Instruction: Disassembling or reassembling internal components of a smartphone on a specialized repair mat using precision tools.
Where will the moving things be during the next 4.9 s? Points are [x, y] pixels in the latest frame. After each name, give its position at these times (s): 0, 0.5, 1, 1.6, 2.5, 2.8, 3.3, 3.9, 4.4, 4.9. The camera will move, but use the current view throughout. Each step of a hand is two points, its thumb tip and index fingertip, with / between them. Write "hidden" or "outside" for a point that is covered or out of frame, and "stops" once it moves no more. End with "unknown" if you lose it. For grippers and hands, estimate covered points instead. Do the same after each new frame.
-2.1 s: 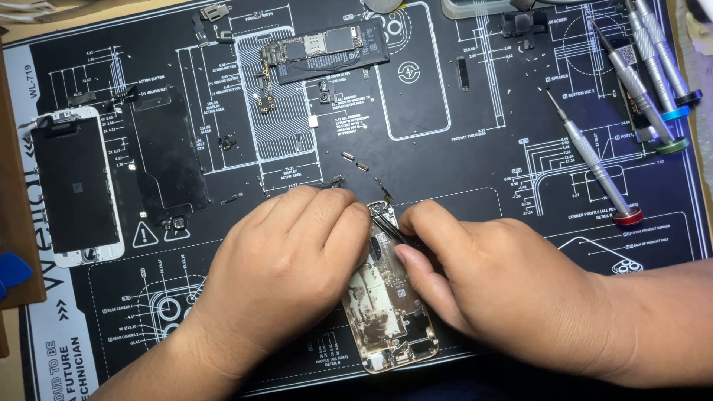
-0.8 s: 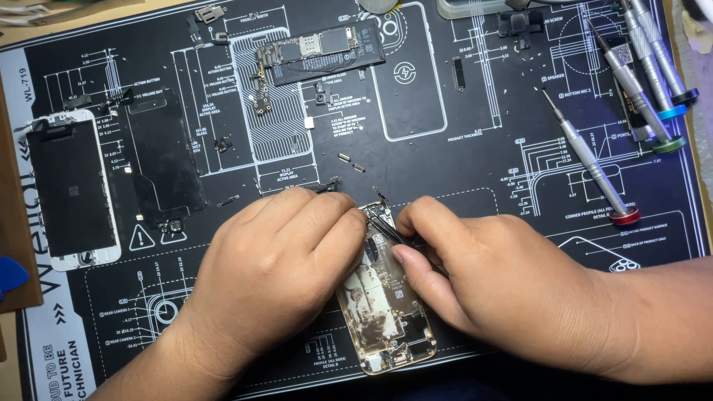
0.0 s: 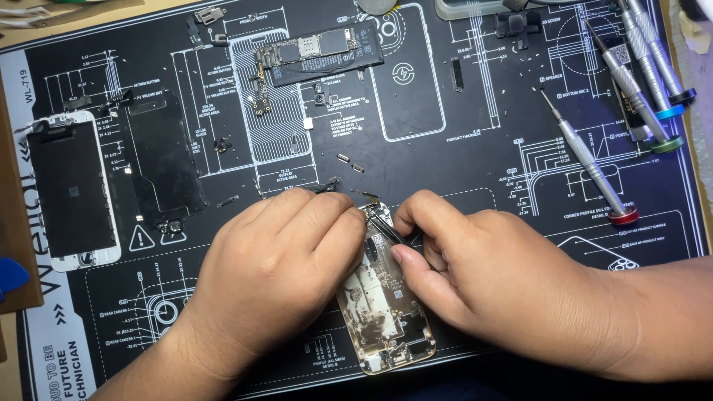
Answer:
left hand: [341, 205]/[340, 235] [336, 199]/[337, 231] [333, 201]/[335, 233] [339, 199]/[338, 232] [351, 206]/[332, 239] [350, 205]/[330, 241] [352, 207]/[333, 237] [359, 209]/[340, 230] [357, 205]/[337, 227] [355, 204]/[336, 225]

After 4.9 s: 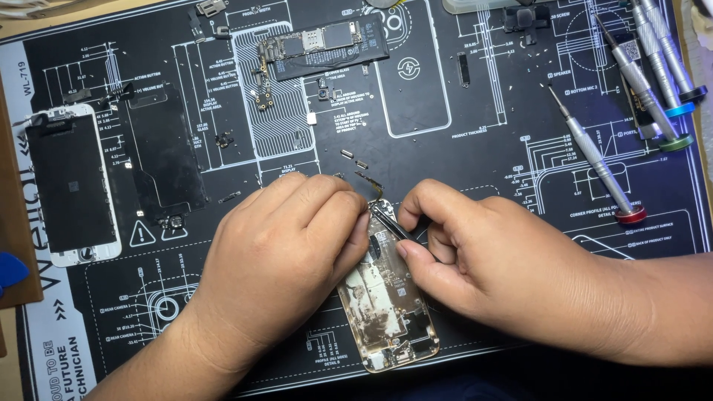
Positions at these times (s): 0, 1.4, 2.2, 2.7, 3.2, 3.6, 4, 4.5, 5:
gold phone rear housing: [385, 286] [384, 287] [372, 288] [370, 293] [384, 306] [385, 303] [386, 300] [381, 299] [397, 306]
black tweezers: [403, 235] [400, 233] [385, 309] [364, 391] outside outside outside [483, 239] [574, 197]
black flex cable: [377, 187] [375, 187] [369, 155] [357, 149] [431, 162] [422, 160] [419, 168] stops
left hand: [360, 201]/[340, 223] [356, 204]/[340, 218] [333, 172]/[339, 156] [320, 168]/[326, 162] [381, 164]/[381, 204] [408, 162]/[389, 190] [394, 171]/[374, 178] [314, 315]/[368, 266] [391, 283]/[397, 278]
right hand: [405, 256]/[410, 236] [401, 248]/[408, 235] [393, 320]/[390, 290] [402, 360]/[379, 338] [415, 379]/[388, 370] [420, 382]/[391, 368] [427, 383]/[392, 366] [487, 237]/[489, 205] [581, 201]/[604, 194]

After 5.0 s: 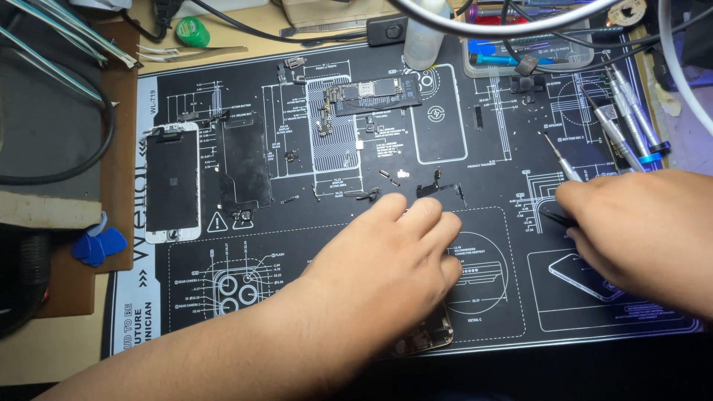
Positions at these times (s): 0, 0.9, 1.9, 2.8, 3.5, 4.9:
gold phone rear housing: [417, 301] [404, 297] [397, 270] [401, 255] [398, 259] [404, 265]
black tweezers: [568, 223] [603, 160] hidden [630, 210] stops
silver screwdriver with red cap: [572, 174] [572, 174] [569, 173] [421, 266] [439, 209] [343, 202]
left hand: [413, 281]/[418, 277] [395, 282]/[385, 273] [386, 303]/[371, 238] [385, 295]/[358, 230] [372, 296]/[362, 228] [374, 297]/[372, 229]
right hand: [578, 231]/[597, 226] [613, 171]/[630, 166] [584, 180]/[606, 177] [444, 284]/[446, 267] [478, 228]/[494, 202] [426, 237]/[463, 200]

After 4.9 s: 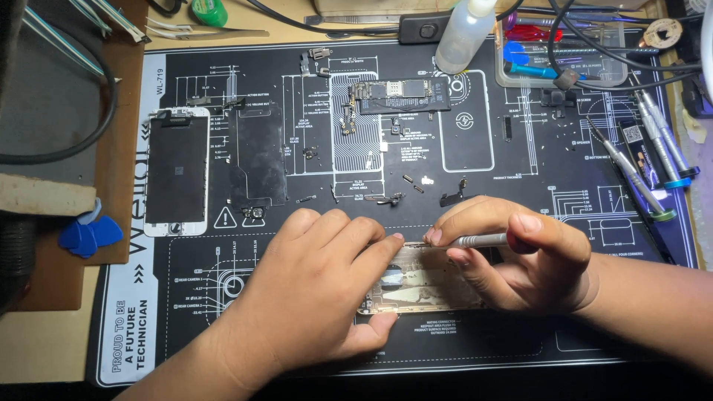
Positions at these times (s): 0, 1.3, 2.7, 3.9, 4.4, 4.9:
silver screwdriver with red cap: [474, 241] [461, 233] [445, 267] [456, 236] [467, 225] [555, 177]
left hand: [393, 310]/[395, 239] [387, 312]/[371, 260] [388, 311]/[371, 260] [407, 257]/[371, 255] [409, 249]/[376, 245] [409, 248]/[378, 248]
right hand: [459, 253]/[521, 222] [450, 244]/[492, 215] [464, 302]/[450, 283] [456, 245]/[482, 215] [457, 241]/[503, 192] [508, 201]/[630, 94]

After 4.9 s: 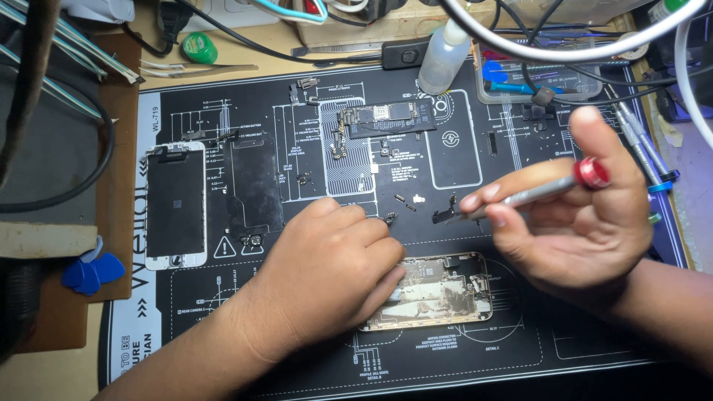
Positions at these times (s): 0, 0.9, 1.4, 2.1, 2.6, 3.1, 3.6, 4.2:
silver screwdriver with red cap: [535, 193] [525, 157] [502, 206] [521, 216] [563, 266] [500, 294] [495, 291] [526, 273]
left hand: [403, 266]/[372, 269] [399, 269]/[370, 269] [400, 268]/[371, 268] [398, 266]/[370, 268] [398, 258]/[369, 268] [383, 254]/[375, 267] [404, 251]/[391, 263] [405, 245]/[389, 281]
right hand: [493, 217]/[595, 116] [496, 154]/[499, 157] [481, 203]/[483, 190] [494, 205]/[488, 183] [498, 242]/[471, 218] [461, 294]/[449, 274] [460, 289]/[448, 272] [470, 274]/[464, 263]

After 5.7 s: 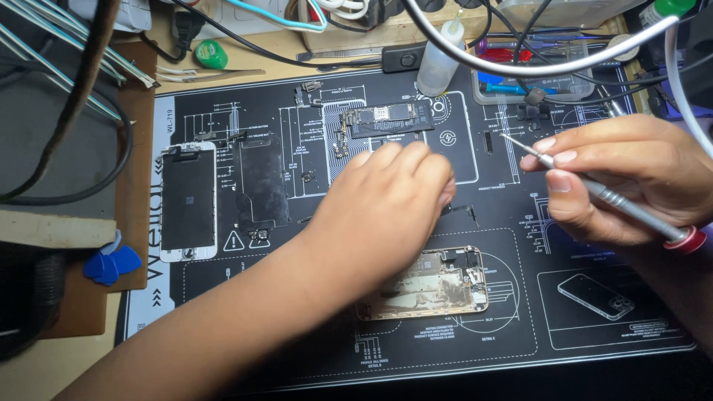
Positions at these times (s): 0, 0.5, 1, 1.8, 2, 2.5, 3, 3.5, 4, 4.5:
silver screwdriver with red cap: [607, 195] [617, 177] [596, 184] [509, 224] [479, 238] [459, 252] [456, 254] [453, 298] [562, 253] [460, 202]
left hand: [449, 187]/[430, 189] [468, 170]/[459, 172] [460, 159]/[445, 160] [397, 328]/[376, 273] [395, 324]/[375, 279] [393, 314]/[379, 264] [400, 323]/[371, 273] [399, 336]/[366, 273] [380, 287]/[359, 276] [370, 274]/[363, 266]
right hand: [550, 170]/[563, 158] [562, 152]/[578, 137] [529, 169]/[542, 152] [482, 249]/[489, 231] [474, 250]/[455, 238] [447, 263]/[481, 245] [451, 265]/[474, 252] [455, 308]/[448, 283] [573, 264]/[522, 246] [440, 229]/[475, 124]

